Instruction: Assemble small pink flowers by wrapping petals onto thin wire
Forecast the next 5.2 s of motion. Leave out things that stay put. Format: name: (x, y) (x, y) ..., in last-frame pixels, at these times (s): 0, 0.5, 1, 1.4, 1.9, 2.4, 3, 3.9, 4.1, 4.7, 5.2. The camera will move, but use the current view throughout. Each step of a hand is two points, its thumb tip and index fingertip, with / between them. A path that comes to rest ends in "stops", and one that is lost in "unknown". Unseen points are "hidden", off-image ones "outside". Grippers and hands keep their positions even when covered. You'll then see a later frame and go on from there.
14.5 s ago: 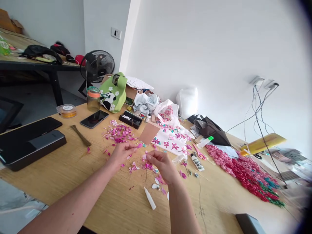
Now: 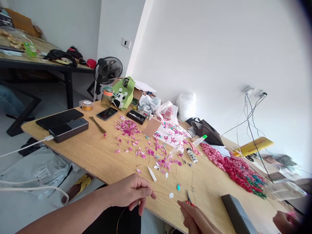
small clear bottle with white cap: (176, 150) (176, 150) (176, 150) (179, 147) (177, 141) (149, 184) (152, 184) stops
length of thin gold wire: (163, 194) (171, 204) (176, 208) (179, 212) (183, 215) (164, 208) (153, 189) (157, 180) (156, 180) (152, 182) (151, 180)
left hand: (155, 189)/(155, 203) (163, 190)/(162, 202) (175, 150)/(173, 143) (179, 150)/(177, 147) (181, 146)/(179, 143) (151, 190)/(154, 183) (145, 179)/(147, 178) (153, 181)/(150, 184) (153, 182)/(151, 182) (153, 183)/(152, 185) (153, 180)/(150, 190)

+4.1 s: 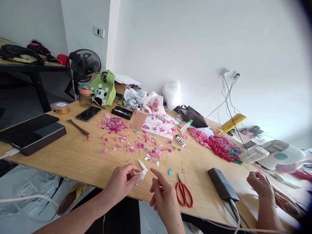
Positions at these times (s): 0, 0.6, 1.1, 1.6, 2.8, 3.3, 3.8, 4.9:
left hand: (141, 174)/(141, 174) (142, 175)/(142, 177) (140, 172)/(139, 182) (142, 177)/(140, 173) (144, 176)/(146, 172) (144, 177)/(146, 172) (143, 180)/(147, 169) (146, 177)/(145, 175)
right hand: (153, 177)/(149, 172) (147, 180)/(143, 174) (144, 176)/(142, 173) (144, 173)/(140, 169) (145, 176)/(143, 174) (143, 185)/(143, 175) (145, 182)/(142, 175) (149, 178)/(147, 178)

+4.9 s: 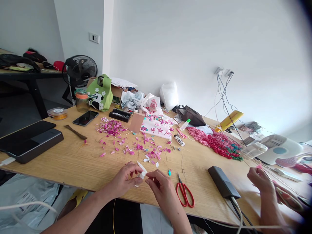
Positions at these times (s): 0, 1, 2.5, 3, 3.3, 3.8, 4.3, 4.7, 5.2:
right hand: (147, 179)/(145, 180) (153, 180)/(150, 187) (149, 177)/(147, 184) (151, 179)/(146, 181) (158, 182)/(153, 186) (149, 185)/(148, 178) (149, 178)/(145, 182) (149, 178)/(146, 187) (148, 179)/(144, 184)

